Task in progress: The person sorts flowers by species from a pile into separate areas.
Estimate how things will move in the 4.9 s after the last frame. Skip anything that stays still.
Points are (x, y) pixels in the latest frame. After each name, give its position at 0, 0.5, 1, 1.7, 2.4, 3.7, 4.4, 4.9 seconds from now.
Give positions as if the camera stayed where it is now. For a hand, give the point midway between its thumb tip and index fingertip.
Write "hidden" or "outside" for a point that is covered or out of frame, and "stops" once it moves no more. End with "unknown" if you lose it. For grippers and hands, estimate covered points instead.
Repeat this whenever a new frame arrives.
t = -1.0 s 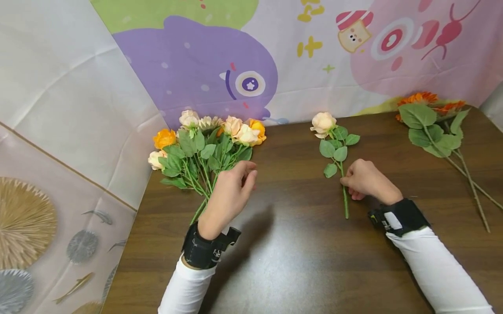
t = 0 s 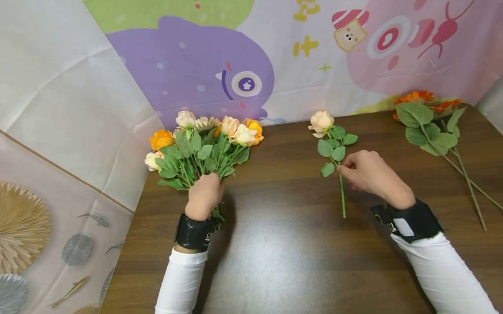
peach rose: (193, 156) (193, 156) (192, 157) (193, 156) (197, 136) (300, 152) (339, 144) (341, 157)
left hand: (220, 187) (212, 186) (205, 183) (205, 181) (210, 167) (289, 194) stops
right hand: (334, 173) (334, 172) (332, 172) (332, 173) (324, 175) (289, 189) (333, 170) (338, 175)

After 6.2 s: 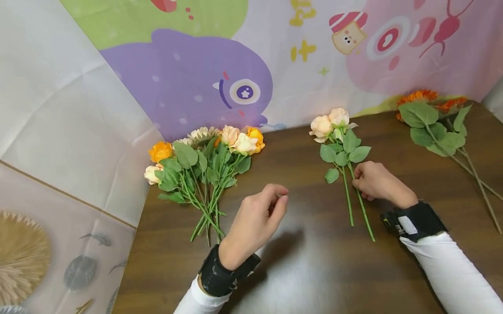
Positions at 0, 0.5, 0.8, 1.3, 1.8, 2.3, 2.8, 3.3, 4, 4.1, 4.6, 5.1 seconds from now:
peach rose with curved stem: hidden hidden hidden hidden hidden hidden (185, 188) (184, 189) (184, 185) (184, 184) (184, 177) (232, 154)
left hand: (282, 195) (270, 188) (238, 185) (215, 195) (214, 196) (192, 198) (198, 199) (191, 197) (193, 194) (193, 193) (195, 189) (246, 180)
right hand: (347, 180) (345, 181) (344, 181) (342, 181) (342, 176) (339, 173) (335, 175) (329, 179) (322, 182) (322, 182) (320, 183) (302, 198)

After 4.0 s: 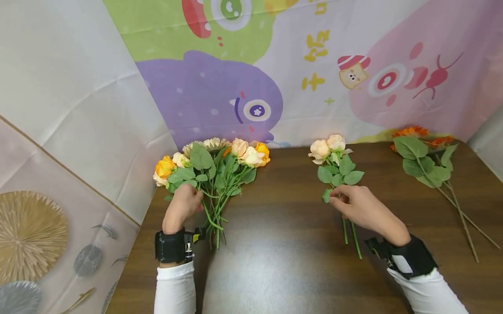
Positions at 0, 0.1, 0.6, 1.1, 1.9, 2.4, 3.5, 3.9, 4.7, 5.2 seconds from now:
peach rose with curved stem: (194, 188) (195, 188) (196, 180) (245, 163) (293, 168) (317, 161) (336, 180) stops
left hand: (201, 197) (202, 197) (205, 192) (254, 188) (296, 209) (289, 203) (282, 202) (273, 199) (216, 206) (213, 203)
right hand: (322, 197) (322, 197) (320, 198) (304, 209) (291, 225) (316, 203) (333, 204) (334, 206) (327, 198) (327, 198)

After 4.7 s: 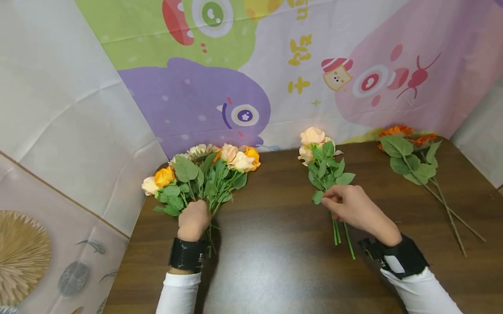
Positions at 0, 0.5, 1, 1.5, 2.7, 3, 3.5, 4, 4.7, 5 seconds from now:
cream sunflower: (193, 192) (192, 192) (193, 188) (195, 183) (209, 162) (226, 163) (253, 175) (274, 180) (286, 182) (290, 183)
left hand: (207, 213) (204, 210) (204, 206) (200, 201) (217, 187) (232, 191) (255, 202) (273, 215) (283, 218) (284, 218)
right hand: (317, 200) (317, 200) (316, 201) (315, 202) (311, 205) (310, 205) (297, 219) (281, 229) (281, 230) (285, 225)

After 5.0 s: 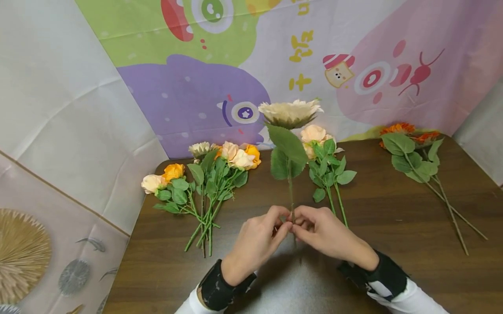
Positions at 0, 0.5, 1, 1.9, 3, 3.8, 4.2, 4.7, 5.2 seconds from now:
cream sunflower: (291, 181) (307, 171) (366, 138) (398, 172) hidden (403, 177) stops
left hand: (285, 217) (280, 213) (280, 213) (279, 213) (274, 212) (214, 192) (211, 207) (206, 206) (208, 202)
right hand: (285, 223) (302, 207) (354, 178) (398, 202) unknown

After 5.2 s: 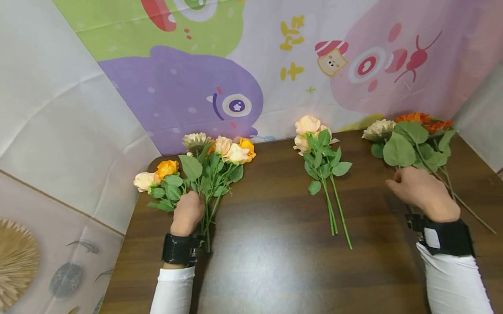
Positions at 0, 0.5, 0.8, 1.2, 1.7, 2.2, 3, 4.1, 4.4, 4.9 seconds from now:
cream sunflower: (197, 181) (199, 179) (200, 178) (199, 175) (200, 166) (205, 154) (260, 170) (378, 141) (397, 150) (410, 148)
left hand: (202, 199) (202, 196) (203, 195) (203, 192) (203, 189) (210, 183) (266, 207) (280, 217) stops
right hand: (381, 187) (379, 187) (377, 188) (376, 187) (375, 187) (361, 180) (288, 209) (370, 167) (400, 168) (404, 167)

